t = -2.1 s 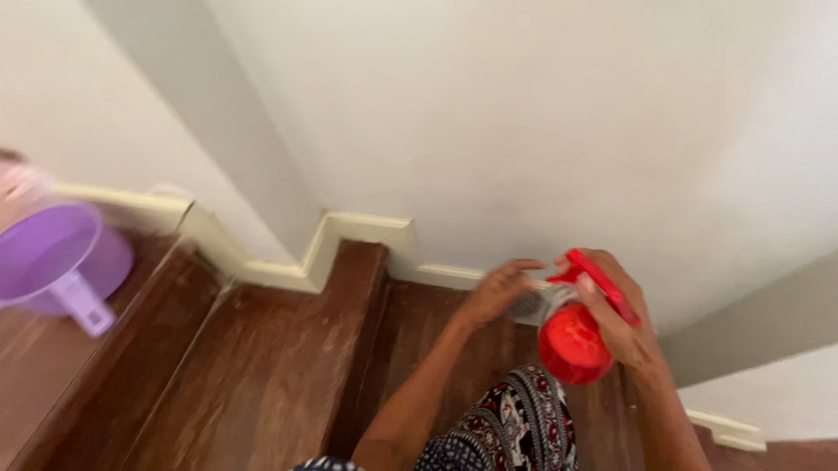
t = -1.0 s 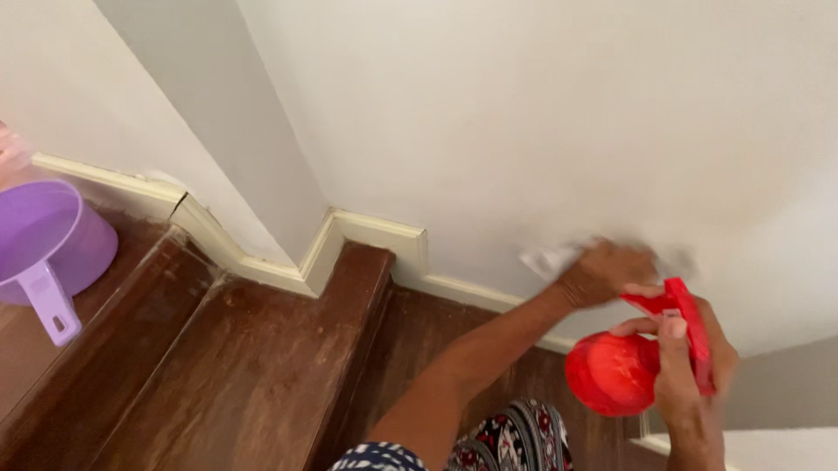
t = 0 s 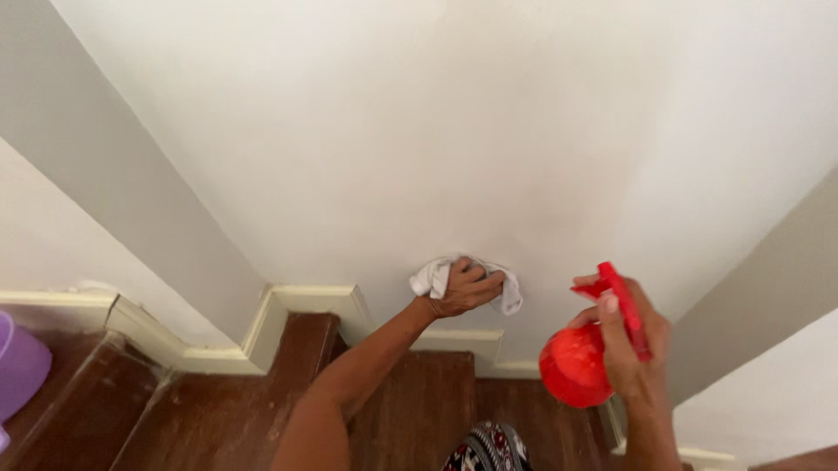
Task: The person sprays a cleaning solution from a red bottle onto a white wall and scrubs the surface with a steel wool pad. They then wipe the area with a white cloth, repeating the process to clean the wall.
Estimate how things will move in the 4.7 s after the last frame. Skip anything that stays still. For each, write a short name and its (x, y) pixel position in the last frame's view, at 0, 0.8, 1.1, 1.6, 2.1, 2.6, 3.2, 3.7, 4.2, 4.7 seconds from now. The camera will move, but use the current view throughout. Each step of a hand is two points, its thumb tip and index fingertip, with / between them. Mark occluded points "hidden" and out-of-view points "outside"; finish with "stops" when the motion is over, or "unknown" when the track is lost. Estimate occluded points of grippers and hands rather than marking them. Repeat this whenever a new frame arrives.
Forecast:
red spray bottle: (587, 348) (623, 340) (633, 343) (633, 351) (643, 355) (634, 362) (599, 350) (610, 352) (641, 353) (672, 351)
white cloth: (452, 277) (611, 41) outside (541, 256) outside (541, 251) (508, 84) (533, 126) outside (545, 250)
steel wool pad: (299, 132) (484, 70) outside (528, 228) outside (491, 207) (414, 146) (423, 124) outside (573, 240)
left hand: (491, 282)/(502, 278) (608, 47)/(601, 28) (623, 25)/(630, 3) (546, 269)/(567, 269) outside (526, 229)/(528, 226) (508, 124)/(505, 115) (507, 143)/(511, 132) outside (609, 273)/(611, 267)
right hand: (609, 290)/(590, 279) (663, 283)/(632, 275) (668, 287)/(640, 276) (661, 297)/(632, 286) (671, 290)/(641, 283) (667, 296)/(639, 288) (641, 287)/(615, 278) (645, 293)/(618, 282) (682, 294)/(649, 280) (715, 291)/(680, 282)

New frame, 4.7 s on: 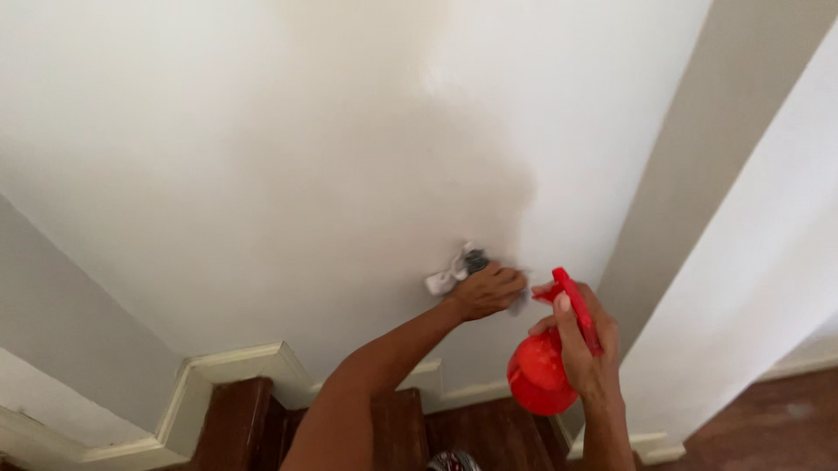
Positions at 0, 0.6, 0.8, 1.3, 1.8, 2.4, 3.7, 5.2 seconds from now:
red spray bottle: (547, 356) (591, 361) (599, 368) (573, 367) (477, 358) (414, 379) (369, 401) (399, 358)
white cloth: (452, 275) (544, 156) (590, 97) (443, 306) (428, 155) (391, 334) (363, 311) (396, 282)
steel wool pad: (475, 260) (560, 131) (604, 63) (416, 287) (333, 184) (394, 314) (326, 345) (364, 367)
left hand: (513, 286)/(514, 279) (606, 18)/outside (669, 87)/(668, 67) (452, 309)/(462, 303) (409, 185)/(408, 171) (415, 290)/(418, 287) (302, 343)/(328, 335) (353, 354)/(363, 343)
right hand: (566, 291)/(547, 287) (612, 295)/(591, 289) (636, 305)/(621, 291) (595, 297)/(581, 286) (486, 293)/(477, 290) (411, 309)/(408, 283) (362, 315)/(363, 297) (406, 286)/(411, 271)

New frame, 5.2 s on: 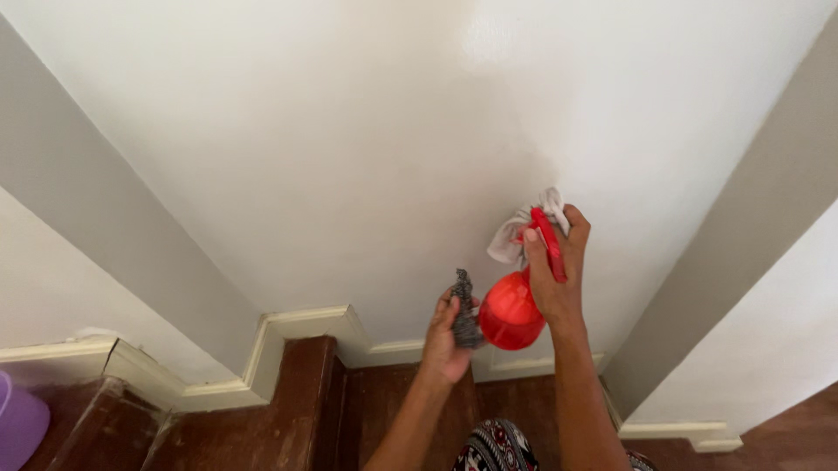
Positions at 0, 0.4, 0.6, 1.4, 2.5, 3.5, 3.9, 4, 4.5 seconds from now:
red spray bottle: (519, 296) (514, 305) (528, 310) (536, 284) (547, 289) (535, 293) stops
white cloth: (517, 230) (495, 262) (509, 268) (516, 245) (528, 257) (511, 259) stops
steel wool pad: (465, 311) (466, 287) (466, 275) (468, 214) (505, 98) (527, 164) (522, 152) (523, 147) (460, 78)
left hand: (456, 299)/(462, 292) (483, 302)/(504, 293) (497, 304)/(516, 295) (473, 217)/(464, 203) (502, 129)/(502, 123) (511, 156)/(515, 147) (505, 145)/(511, 138) (506, 140)/(514, 132) (483, 147)/(489, 139)
right hand: (531, 233)/(527, 222) (488, 286)/(529, 225) (510, 289)/(536, 232) (525, 238)/(538, 207) (541, 247)/(546, 222) (528, 248)/(531, 223) (528, 247)/(533, 219) (528, 246)/(539, 214) (525, 246)/(528, 220)

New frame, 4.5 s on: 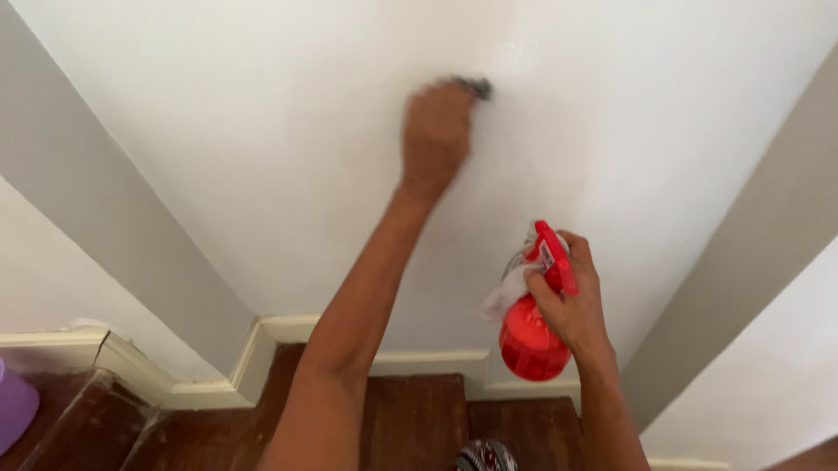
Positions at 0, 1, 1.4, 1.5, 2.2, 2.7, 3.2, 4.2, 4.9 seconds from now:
red spray bottle: (534, 318) (530, 317) (536, 316) (535, 314) (530, 315) (534, 320) (527, 310) (505, 322) (503, 319)
white cloth: (513, 280) (508, 280) (513, 279) (513, 277) (505, 279) (512, 281) (505, 275) (482, 291) (491, 254)
steel wool pad: (474, 89) (517, 202) (518, 201) (519, 183) (526, 188) (531, 155) (486, 113) (429, 255) (496, 398)
left hand: (495, 162)/(501, 153) (508, 210)/(514, 203) (510, 200)/(517, 189) (503, 181)/(510, 173) (513, 181)/(519, 171) (513, 172)/(522, 162) (486, 165)/(494, 152) (436, 261)/(434, 250) (493, 390)/(497, 317)
right hand: (533, 270)/(539, 242) (528, 267)/(538, 237) (534, 267)/(537, 243) (535, 267)/(538, 242) (530, 266)/(535, 236) (535, 268)/(540, 239) (532, 263)/(542, 234) (516, 265)/(527, 237) (487, 275)/(509, 233)

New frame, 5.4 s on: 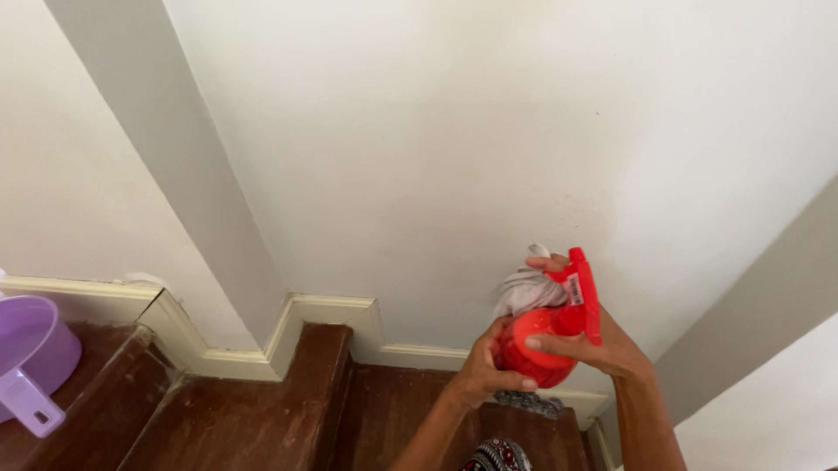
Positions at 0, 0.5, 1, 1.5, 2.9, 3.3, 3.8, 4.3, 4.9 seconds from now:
red spray bottle: (550, 332) (485, 308) (474, 300) (476, 303) (497, 306) (499, 305) (505, 307) (505, 306) (553, 315)
white cloth: (526, 288) (454, 277) (442, 276) (448, 269) (473, 278) (477, 276) (480, 278) (479, 276) (529, 283)
steel wool pad: (529, 402) (475, 370) (392, 389) (410, 216) (425, 133) (447, 148) (475, 184) (422, 110) (502, 183)
left hand: (532, 382)/(531, 320) (472, 350)/(472, 300) (397, 363)/(401, 369) (411, 224)/(411, 214) (446, 162)/(445, 163) (442, 167)/(440, 169) (460, 182)/(461, 178) (440, 157)/(441, 154) (493, 193)/(497, 184)
right hand: (534, 339)/(538, 263) (468, 285)/(478, 249) (464, 270)/(470, 249) (463, 281)/(465, 244) (483, 288)/(485, 250) (487, 289)/(491, 250) (490, 286)/(494, 247) (492, 288)/(496, 248) (538, 293)/(544, 255)

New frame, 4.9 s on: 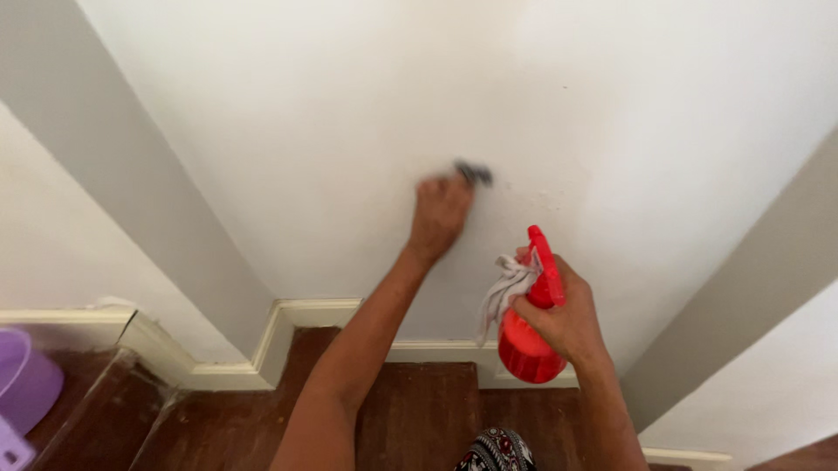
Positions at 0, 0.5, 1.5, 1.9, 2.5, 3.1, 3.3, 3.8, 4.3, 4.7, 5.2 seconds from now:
red spray bottle: (534, 321) (600, 335) (590, 356) (559, 348) (590, 332) (609, 326) (606, 326) (602, 320) (579, 320) (549, 321) (490, 346)
white cloth: (507, 285) (574, 297) (547, 307) (424, 237) (538, 248) (511, 87) (562, 73) (477, 218) (425, 186) (513, 285) (448, 322)
steel wool pad: (473, 173) (590, 143) (512, 317) (409, 287) (456, 183) (508, 67) (499, 100) (480, 168) (465, 221) (481, 315) (425, 325)
left hand: (464, 185)/(467, 175) (567, 167)/(581, 145) (531, 337)/(537, 298) (413, 251)/(399, 210) (523, 254)/(524, 244) (491, 66)/(489, 46) (529, 97)/(536, 67) (445, 238)/(444, 220) (456, 217)/(450, 197) (504, 299)/(520, 280) (453, 307)/(463, 289)
right hand: (517, 297)/(522, 252) (585, 312)/(593, 267) (567, 348)/(555, 290) (540, 335)/(535, 276) (577, 312)/(587, 266) (595, 308)/(605, 264) (596, 307)/(607, 262) (589, 300)/(601, 257) (565, 301)/(574, 256) (534, 306)/(539, 245) (472, 346)/(457, 304)

